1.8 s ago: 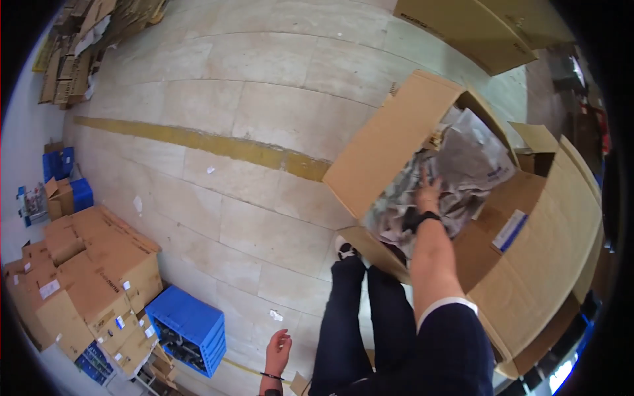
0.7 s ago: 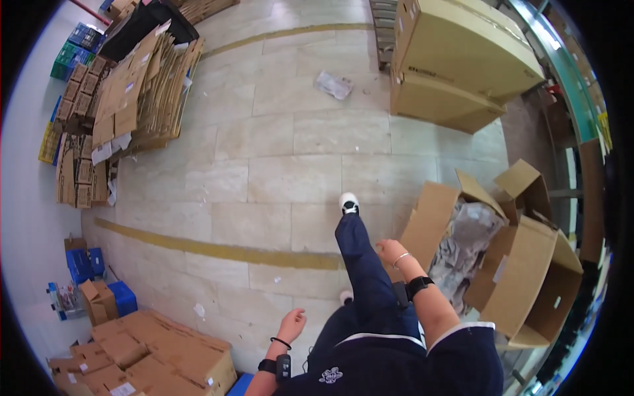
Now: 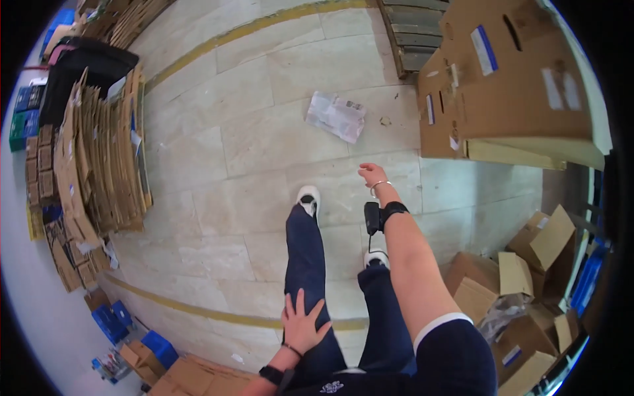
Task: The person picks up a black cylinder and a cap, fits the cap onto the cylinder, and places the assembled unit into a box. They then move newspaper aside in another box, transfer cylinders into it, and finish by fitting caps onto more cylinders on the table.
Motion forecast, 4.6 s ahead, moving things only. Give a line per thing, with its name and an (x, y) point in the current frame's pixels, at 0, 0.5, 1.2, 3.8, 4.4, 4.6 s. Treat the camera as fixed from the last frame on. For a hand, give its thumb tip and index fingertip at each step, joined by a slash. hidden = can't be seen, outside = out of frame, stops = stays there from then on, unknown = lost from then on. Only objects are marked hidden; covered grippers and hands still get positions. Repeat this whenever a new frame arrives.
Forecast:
loose sheet of printed paper: (336, 116) (361, 120) (475, 365) hidden hidden hidden
pile of crumpled newspaper: (502, 317) (502, 317) (502, 317) (470, 314) stops
left hand: (330, 322)/(323, 302) (285, 281)/(286, 257) (307, 297)/(313, 275) (473, 302)/(475, 297) (456, 325)/(460, 319) (459, 319)/(460, 315)
right hand: (361, 169)/(362, 165) (365, 151)/(369, 145) (456, 364)/(460, 362) (454, 353)/(464, 351) (471, 349)/(474, 350) (466, 345)/(470, 344)

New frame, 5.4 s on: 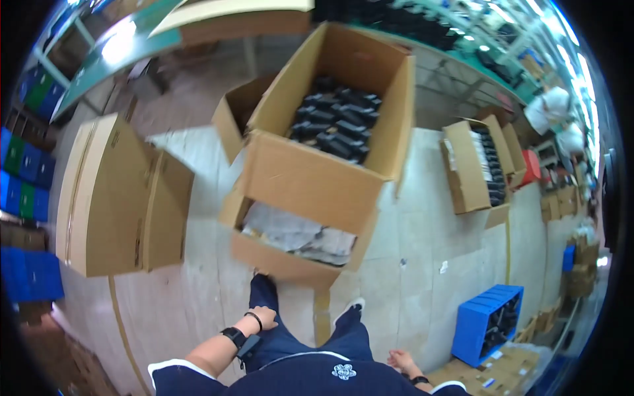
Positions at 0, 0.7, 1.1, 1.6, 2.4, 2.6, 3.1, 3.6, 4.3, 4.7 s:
bunch of black cylinders: hidden hidden hidden (308, 130) (308, 130) (308, 121) (322, 112) (305, 20) outside outside
bunch of black cylinders: hidden hidden hidden (351, 106) (351, 106) (348, 107) (356, 96) (384, 16) outside outside
left hand: (278, 324)/(275, 315) (441, 269)/(441, 257) (472, 184)/(470, 173) (456, 115)/(446, 107) (326, 128)/(317, 132) (312, 128)/(298, 127) (319, 121)/(306, 121) (302, 11)/(289, 10) outside outside
right hand: (389, 351)/(387, 352) (442, 293)/(441, 287) (471, 256)/(469, 254) (474, 122)/(466, 118) (349, 103)/(335, 100) (349, 112)/(338, 105) (348, 98)/(344, 98) (375, 22)/(364, 19) outside outside

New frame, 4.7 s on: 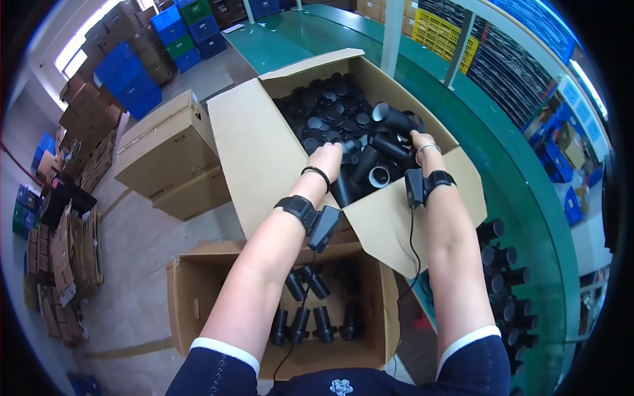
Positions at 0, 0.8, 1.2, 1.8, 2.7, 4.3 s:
bunch of black cylinders: (280, 325) (280, 325) (276, 318) (280, 320) (230, 316) (329, 197)
bunch of black cylinders: (323, 324) (323, 324) (323, 324) (323, 328) (303, 332) hidden
left hand: (334, 159)/(336, 152) (236, 305)/(236, 304) (278, 329)/(280, 305) (277, 339)/(279, 332) (215, 334)/(210, 320) (316, 256)/(318, 240)
right hand: (411, 132)/(414, 137) (385, 195)/(386, 199) (331, 338)/(326, 332) (314, 339)/(311, 329) (323, 358)/(319, 340) (347, 323)/(342, 318)

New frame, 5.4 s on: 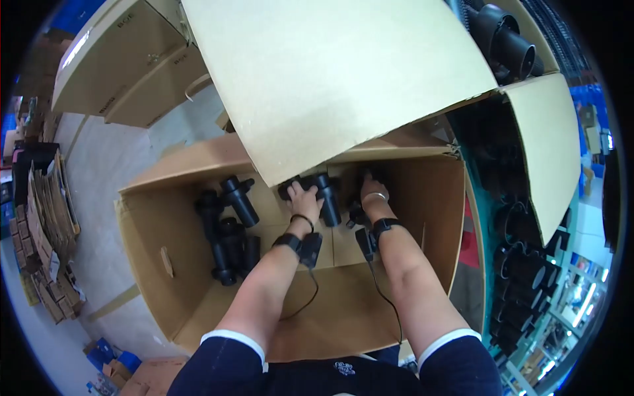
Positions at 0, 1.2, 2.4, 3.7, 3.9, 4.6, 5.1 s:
bunch of black cylinders: (227, 254) (227, 254) (227, 254) (238, 246) (237, 248) (246, 259) hidden
bunch of black cylinders: (240, 200) (240, 200) (240, 200) (254, 204) (257, 207) hidden hidden

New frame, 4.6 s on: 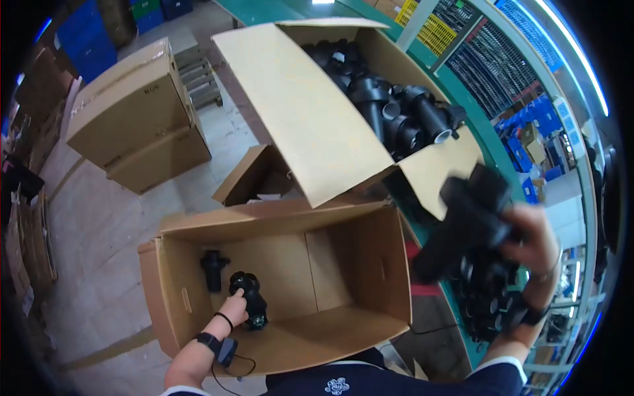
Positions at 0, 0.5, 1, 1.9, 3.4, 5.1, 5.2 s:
bunch of black cylinders: (250, 300) (371, 172) (419, 97) (390, 125) hidden hidden hidden
bunch of black cylinders: (466, 223) (439, 74) (421, 88) hidden hidden hidden hidden
black cylinder with collar: (213, 269) (213, 269) (213, 269) (213, 269) (469, 78) (456, 123) (456, 123)
left hand: (245, 312)/(244, 305) (357, 202)/(343, 183) (419, 95)/(411, 83) (287, 283)/(284, 282) (453, 76)/(438, 65) (476, 314)/(488, 304) (475, 314)/(488, 305)
right hand: (499, 242)/(498, 220) (455, 60)/(441, 51) (416, 78)/(399, 66) (441, 299)/(423, 285) (411, 337)/(406, 327) (481, 334)/(500, 312) (482, 332)/(499, 312)

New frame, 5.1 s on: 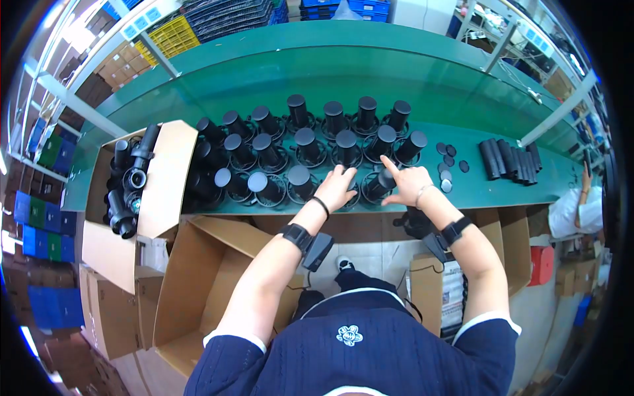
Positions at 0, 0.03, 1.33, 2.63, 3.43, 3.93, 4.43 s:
capped black cylinder: (344, 190) (344, 189) (210, 298) hidden (215, 289) stops
capped black cylinder: (379, 185) (379, 185) (216, 263) hidden (220, 260) stops
capped black cylinder: (266, 187) (266, 187) (266, 187) (192, 273) (250, 303) hidden hidden
capped black cylinder: (301, 183) (301, 183) (301, 183) (244, 242) (241, 262) hidden hidden
left hand: (354, 194)/(356, 170) (354, 195)/(357, 171) (221, 300)/(210, 295) (194, 283)/(175, 255) (250, 309)/(246, 299) (302, 175)/(290, 145) (342, 163)/(338, 122)
right hand: (387, 203)/(387, 157) (386, 199)/(387, 157) (229, 263)/(219, 263) (255, 244)/(237, 220) (258, 282)/(256, 280) (396, 153)/(395, 114) (388, 153)/(383, 122)

